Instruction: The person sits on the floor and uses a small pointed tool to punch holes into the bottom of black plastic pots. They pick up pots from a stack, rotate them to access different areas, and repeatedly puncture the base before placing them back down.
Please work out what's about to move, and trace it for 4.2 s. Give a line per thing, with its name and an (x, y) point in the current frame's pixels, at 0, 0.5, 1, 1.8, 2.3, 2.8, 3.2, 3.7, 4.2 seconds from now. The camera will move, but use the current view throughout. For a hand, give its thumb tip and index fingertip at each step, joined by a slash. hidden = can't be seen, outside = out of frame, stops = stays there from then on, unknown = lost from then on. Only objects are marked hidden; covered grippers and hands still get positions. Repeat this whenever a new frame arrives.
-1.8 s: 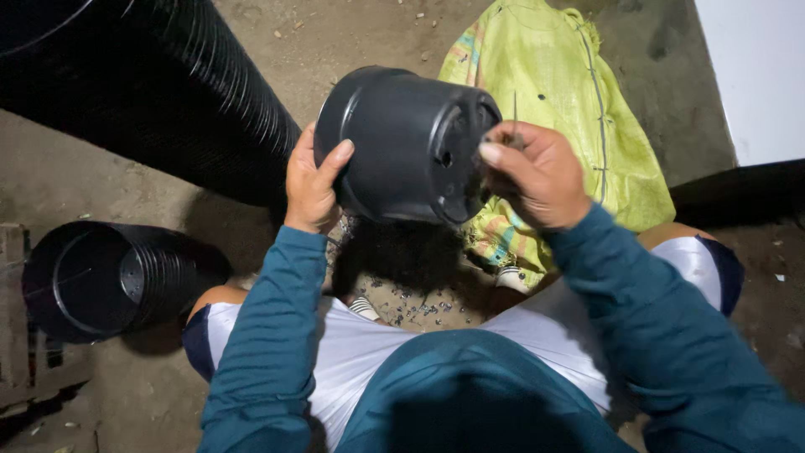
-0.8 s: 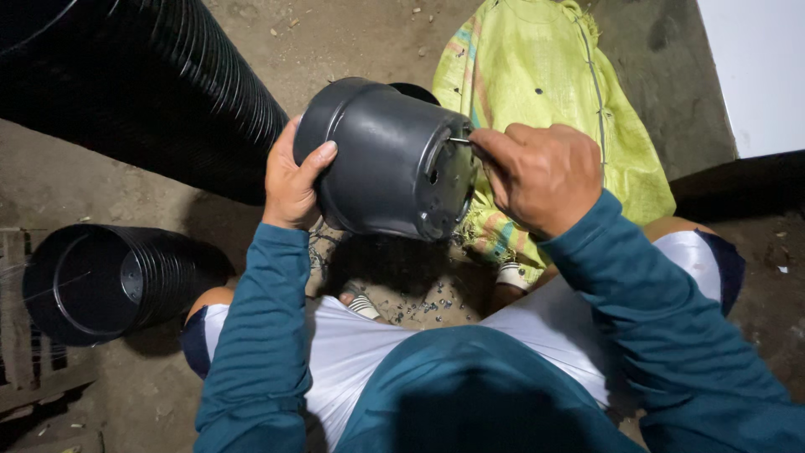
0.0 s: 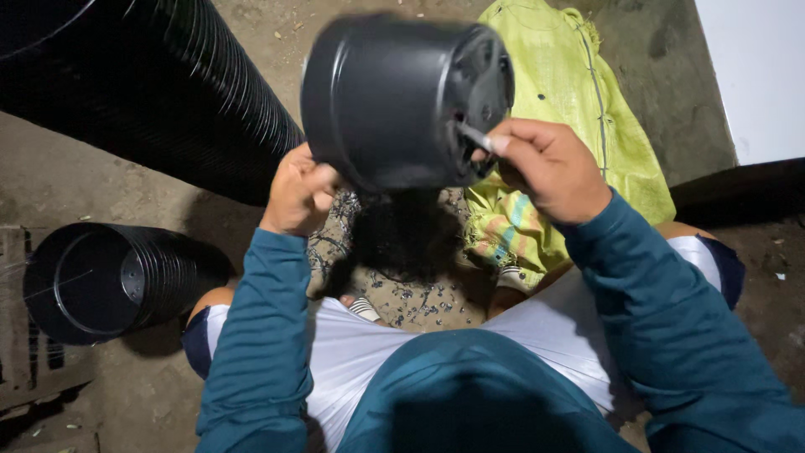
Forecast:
small pointed knife: (478, 137) (481, 140) (459, 156) (473, 144) (490, 215) (487, 211) (501, 127) (486, 143) (498, 142)
black plastic pot: (405, 103) (398, 136) (379, 110) (388, 113) (393, 129) (391, 130) (391, 131) (380, 132) (404, 130)
left hand: (336, 164)/(349, 137) (340, 144)/(348, 124) (340, 146)/(334, 125) (342, 154)/(340, 132) (307, 137)/(326, 119) (303, 137)/(325, 123) (307, 137)/(327, 123) (309, 143)/(313, 120) (319, 187)/(336, 161)
right hand: (495, 141)/(479, 159) (496, 145)/(498, 147) (472, 164)/(474, 176) (458, 163)/(462, 161) (483, 240)/(502, 229) (486, 224)/(493, 226) (520, 128)/(518, 132) (497, 145)/(498, 160) (513, 140)/(495, 159)

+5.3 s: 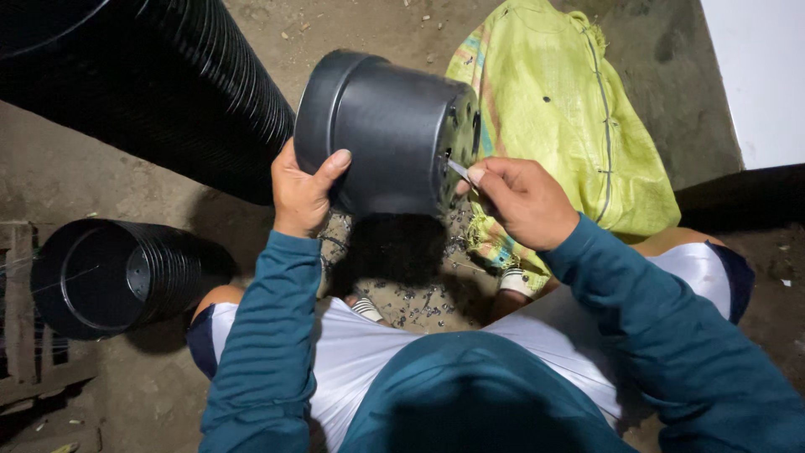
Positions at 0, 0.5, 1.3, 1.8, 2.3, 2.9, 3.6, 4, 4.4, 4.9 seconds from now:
small pointed knife: (462, 171) (477, 163) (508, 133) (642, 47) (553, 85) (555, 82) (559, 92) (561, 92) (550, 102) (544, 103)
black plastic pot: (386, 135) (385, 105) (389, 122) (392, 50) hidden hidden hidden hidden hidden hidden
black plastic pot: hidden hidden hidden (335, 187) (335, 187) (335, 187) (335, 187) (335, 187) (378, 145) (369, 113)
left hand: (345, 155)/(335, 131) (361, 160)/(349, 137) (342, 147)/(336, 124) (365, 147)/(346, 111) unknown
right hand: (474, 176)/(463, 193) (489, 158)/(468, 178) (508, 141)/(511, 128) (628, 69)/(636, 62) (553, 102)/(559, 98) (558, 99)/(564, 98) (559, 101)/(570, 102) (558, 103)/(569, 106) (550, 111)/(561, 108) (541, 112)/(555, 108)

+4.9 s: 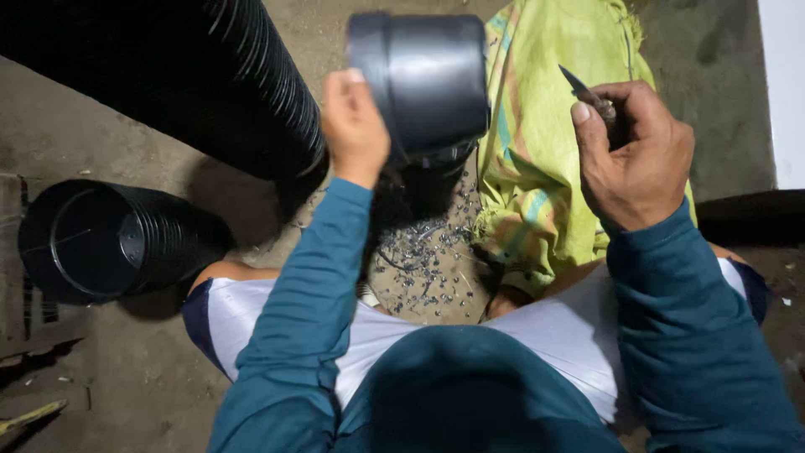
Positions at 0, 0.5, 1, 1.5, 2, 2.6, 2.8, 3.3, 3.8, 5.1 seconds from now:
small pointed knife: (586, 94) (570, 92) (490, 140) (498, 158) (496, 151) (501, 140) (581, 99) (617, 58) (589, 75) (579, 74)
black plastic pot: (419, 83) (434, 142) (441, 146) (431, 135) (441, 116) (446, 123) (447, 125) outside hidden hidden
black plastic pot: (434, 159) (434, 159) (434, 159) (434, 159) (434, 159) (434, 159) (434, 159) (434, 159) (434, 159) (417, 110)
left hand: (367, 76)/(369, 91) (356, 113)/(363, 118) (373, 121)/(375, 118) (372, 118)/(369, 102) (370, 114)/(362, 93) (369, 113)/(365, 101) (358, 107)/(360, 93) (321, 68)/(289, 48) unknown
right hand: (582, 103)/(596, 100) (571, 106)/(578, 104) (520, 163)/(506, 134) (515, 164)/(512, 166) (512, 156)/(491, 169) (535, 158)/(521, 134) (587, 111)/(590, 98) (625, 81)/(629, 72) (596, 93)/(599, 87) (588, 92)/(581, 103)

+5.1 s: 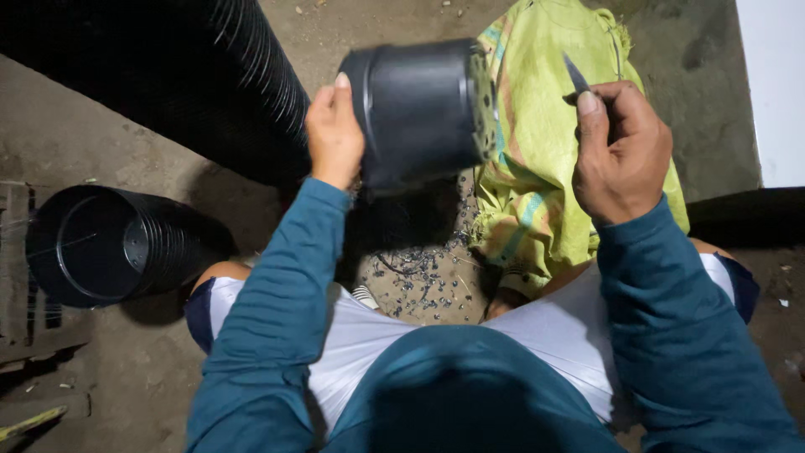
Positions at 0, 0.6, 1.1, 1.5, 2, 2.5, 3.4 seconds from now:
small pointed knife: (579, 79) (542, 94) (535, 94) (527, 101) (502, 134) (505, 138) (542, 114)
black plastic pot: (418, 113) (447, 161) (449, 161) (444, 174) (438, 161) (430, 157) (418, 133)
left hand: (349, 80)/(361, 97) (366, 118)/(390, 124) (367, 118)/(394, 122) (369, 122)/(398, 135) (356, 118)/(381, 120) (369, 128)/(378, 120) (353, 119)/(359, 101)
right hand: (587, 97)/(580, 108) (546, 108)/(538, 117) (540, 110)/(532, 117) (543, 112)/(521, 126) (520, 143)/(516, 140) (519, 153)/(521, 145) (519, 129)/(514, 141)

